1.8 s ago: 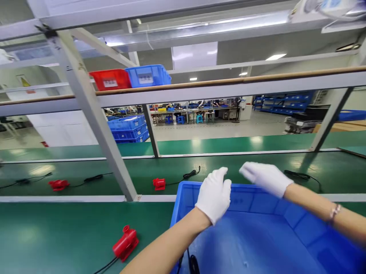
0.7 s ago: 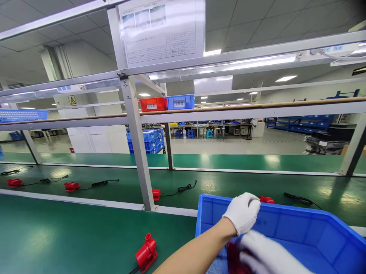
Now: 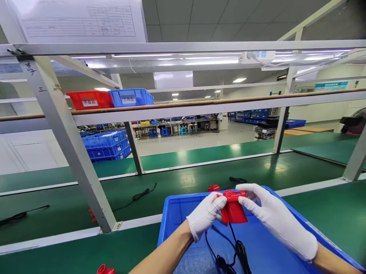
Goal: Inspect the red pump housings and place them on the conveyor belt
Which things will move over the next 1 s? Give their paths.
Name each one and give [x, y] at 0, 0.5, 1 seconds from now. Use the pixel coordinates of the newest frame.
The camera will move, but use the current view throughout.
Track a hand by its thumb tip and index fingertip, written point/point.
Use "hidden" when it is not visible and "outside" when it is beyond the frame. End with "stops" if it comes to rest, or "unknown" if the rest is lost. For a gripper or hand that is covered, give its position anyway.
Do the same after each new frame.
red pump housing with black cord: [233, 207] [233, 199] [235, 206]
left hand: [227, 198]/[230, 202] [231, 204]/[229, 191] [243, 220]/[229, 192]
right hand: [240, 198]/[237, 191] [236, 210]/[233, 196] [243, 219]/[232, 190]

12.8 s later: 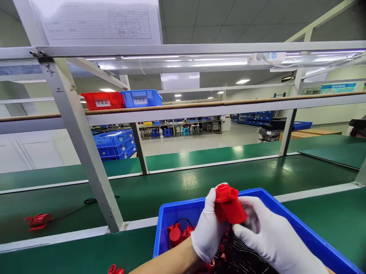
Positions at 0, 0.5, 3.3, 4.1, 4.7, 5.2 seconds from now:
red pump housing with black cord: [230, 204] [229, 213] [153, 199] stops
red pump housing with black cord: hidden hidden [194, 197] [229, 203] [235, 208] [239, 214]
left hand: [214, 187]/[233, 190] [212, 193]/[233, 197] [268, 273]/outside [214, 192]/[236, 209] [225, 209]/[233, 201] [239, 237]/[233, 201]
right hand: [235, 220]/[237, 202] [234, 239]/[234, 207] [205, 191]/[212, 200] [238, 225]/[242, 233] [234, 229]/[235, 210] [239, 238]/[236, 210]

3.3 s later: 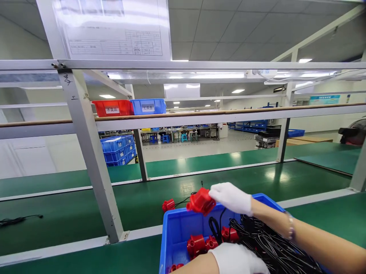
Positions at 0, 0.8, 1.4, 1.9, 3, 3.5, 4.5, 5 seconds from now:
red pump housing with black cord: [201, 202] [248, 192] [258, 195] [275, 198] [269, 161] [250, 166] [215, 191] [195, 193]
left hand: outside [221, 196]/[243, 213] [235, 211]/[240, 205] [251, 237]/[240, 204] [244, 238]/[239, 216] [243, 266]/[244, 254] [241, 240]/[241, 238] [220, 197]/[224, 198]
right hand: [211, 196]/[217, 205] [245, 229]/[250, 238] [243, 233]/[241, 215] [248, 241]/[244, 213] [287, 157]/[287, 174] [260, 183]/[262, 184] [209, 188]/[213, 187] outside

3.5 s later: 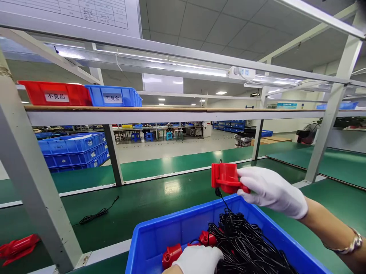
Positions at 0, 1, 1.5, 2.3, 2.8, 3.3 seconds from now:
red pump housing with black cord: [229, 178] [193, 197] [162, 212] stops
red pump housing with black cord: hidden hidden hidden [227, 209] [228, 232] [224, 230]
left hand: outside/[222, 263] [219, 251]/[219, 246] [198, 205]/[203, 205] [200, 207]/[210, 208] [231, 254]/[224, 210] [232, 247]/[217, 214]
right hand: [239, 189]/[241, 189] [190, 191]/[194, 189] outside [224, 208]/[226, 207] [230, 248]/[228, 213] [245, 261]/[241, 242]

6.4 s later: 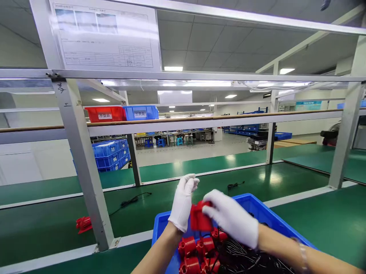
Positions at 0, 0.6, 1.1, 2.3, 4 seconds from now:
red pump housing with black cord: [201, 217] [231, 203] [233, 209] [234, 213] [246, 190]
left hand: [194, 178]/[197, 177] [218, 188]/[242, 206] unknown
right hand: [205, 208]/[203, 207] [237, 201]/[235, 202] [233, 218]/[234, 210] [247, 214]/[239, 195] [242, 183]/[246, 184]

